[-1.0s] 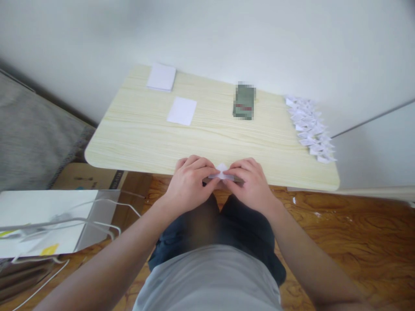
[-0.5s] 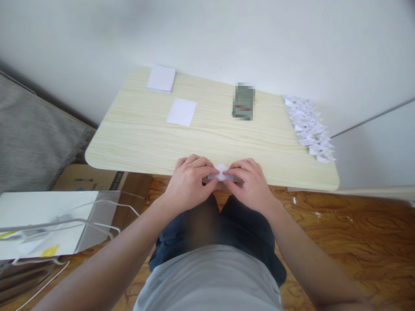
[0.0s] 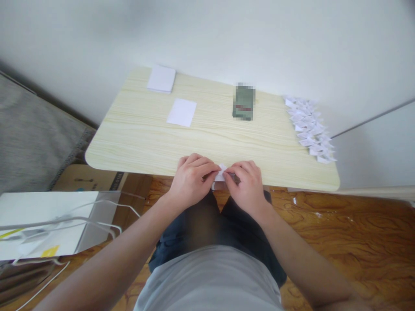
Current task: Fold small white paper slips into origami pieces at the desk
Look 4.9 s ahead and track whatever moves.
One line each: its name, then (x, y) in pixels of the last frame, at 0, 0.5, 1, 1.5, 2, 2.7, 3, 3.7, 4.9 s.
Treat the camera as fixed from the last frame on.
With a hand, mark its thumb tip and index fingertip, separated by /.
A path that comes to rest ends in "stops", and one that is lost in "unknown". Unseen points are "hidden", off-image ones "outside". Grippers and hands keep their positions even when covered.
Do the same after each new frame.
small folded white paper: (220, 175) (220, 174) (221, 177) (221, 178) (225, 173) (227, 174) (233, 155) hidden outside
left hand: (216, 171)/(221, 172) (214, 171)/(220, 171) (212, 185)/(220, 177) (217, 177)/(219, 177) (218, 169)/(219, 168) (218, 180)/(218, 173) (226, 154)/(225, 154) unknown
right hand: (225, 174)/(226, 174) (225, 172)/(226, 173) (230, 183)/(226, 176) (227, 177)/(226, 178) (235, 171)/(233, 169) (239, 176)/(235, 173) (247, 159)/(240, 156) unknown

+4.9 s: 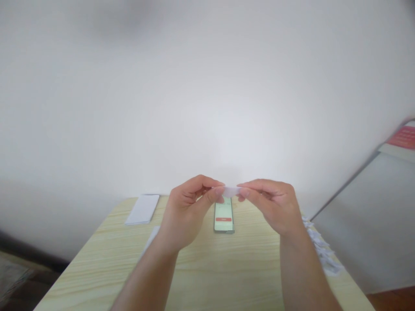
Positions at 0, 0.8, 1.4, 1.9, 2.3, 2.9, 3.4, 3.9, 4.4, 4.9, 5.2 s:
small folded white paper: (231, 191) (229, 194) (236, 180) (236, 180) (238, 180) (236, 181) (236, 186) (234, 203) (237, 207) (236, 209) (234, 201)
left hand: (223, 189)/(224, 191) (224, 192)/(224, 196) (220, 187)/(220, 183) (220, 192)/(222, 185) (221, 195)/(224, 188) (228, 205)/(234, 198) (228, 206)/(229, 191) (224, 194)/(225, 189) (226, 197)/(225, 195) (224, 198)/(223, 199) (221, 192)/(220, 193)
right hand: (242, 190)/(238, 192) (231, 194)/(231, 200) (243, 183)/(241, 172) (239, 185)/(239, 174) (242, 186)/(242, 171) (245, 187)/(243, 173) (238, 185)/(240, 176) (230, 195)/(231, 190) (230, 197)/(230, 195) (229, 200)/(229, 200) (236, 192)/(232, 187)

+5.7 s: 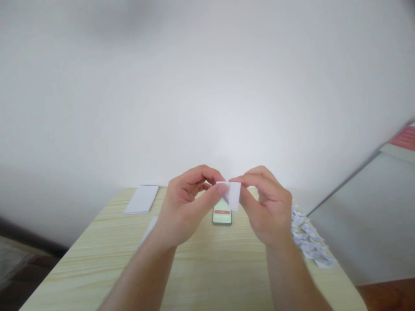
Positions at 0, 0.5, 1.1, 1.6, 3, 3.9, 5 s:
small folded white paper: (231, 194) (230, 192) (227, 193) (225, 195) (231, 196) (231, 197) (232, 182)
right hand: (235, 186)/(231, 184) (233, 188)/(231, 195) (238, 187)/(228, 193) (234, 188)/(231, 199) (239, 190)/(236, 187) (236, 190)/(232, 190) (236, 184)/(236, 193)

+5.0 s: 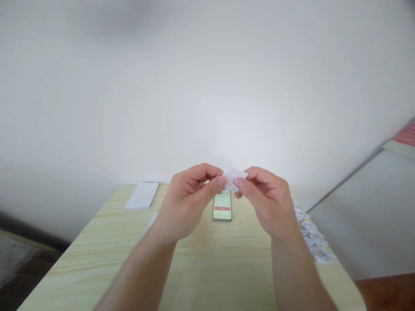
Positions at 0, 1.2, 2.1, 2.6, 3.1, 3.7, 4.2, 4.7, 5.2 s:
small folded white paper: (233, 178) (235, 178) (235, 188) (231, 186) (231, 185) (227, 180) (225, 180) (224, 185) (226, 193)
left hand: (226, 181)/(230, 181) (224, 186)/(229, 190) (220, 187)/(229, 186) (222, 181)/(227, 184) (229, 185)/(228, 188) (227, 181)/(226, 174) (222, 176)/(220, 185) (222, 178)/(222, 177) (224, 181)/(220, 180)
right hand: (238, 180)/(238, 189) (234, 184)/(236, 189) (241, 181)/(240, 175) (237, 182)/(241, 176) (236, 182)/(235, 183) (231, 187)/(236, 200) (228, 186)/(233, 198) (235, 186)/(233, 172) (234, 196)/(233, 187)

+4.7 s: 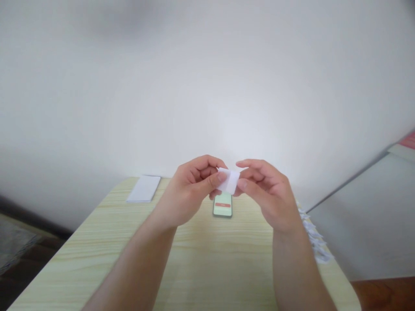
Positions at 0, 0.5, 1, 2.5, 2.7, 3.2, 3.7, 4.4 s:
small folded white paper: (229, 181) (231, 188) (237, 184) (228, 290) (227, 291) (228, 290) (227, 290) (231, 290)
left hand: (228, 173)/(227, 173) (230, 176)/(225, 175) (233, 187)/(231, 181) (222, 293)/(218, 293) (222, 288)/(218, 291) (221, 285)/(218, 292) (221, 284)/(218, 291) (222, 290)/(229, 279)
right hand: (240, 182)/(238, 168) (239, 191)/(238, 183) (243, 186)/(243, 181) (234, 287)/(237, 292) (234, 285)/(238, 292) (232, 280)/(237, 288) (233, 282)/(238, 291) (242, 291)/(238, 279)

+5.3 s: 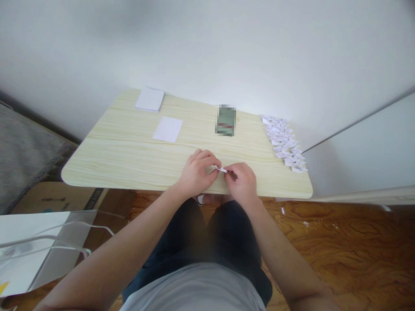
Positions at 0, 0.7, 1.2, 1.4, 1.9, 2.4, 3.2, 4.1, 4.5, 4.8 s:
left hand: (215, 169)/(221, 168) (215, 173)/(214, 174) (214, 171)/(212, 173) (213, 170)/(211, 173) (212, 171)/(210, 172) (215, 173)/(217, 171) (214, 168)/(214, 169) (216, 163)/(217, 163) stops
right hand: (228, 172)/(223, 172) (224, 174)/(224, 174) (223, 172)/(225, 176) (223, 172)/(227, 176) (222, 171)/(226, 175) (226, 174)/(224, 173) (221, 168)/(220, 164) (221, 163)/(218, 160) (221, 164)/(220, 162) (219, 168)/(221, 165)

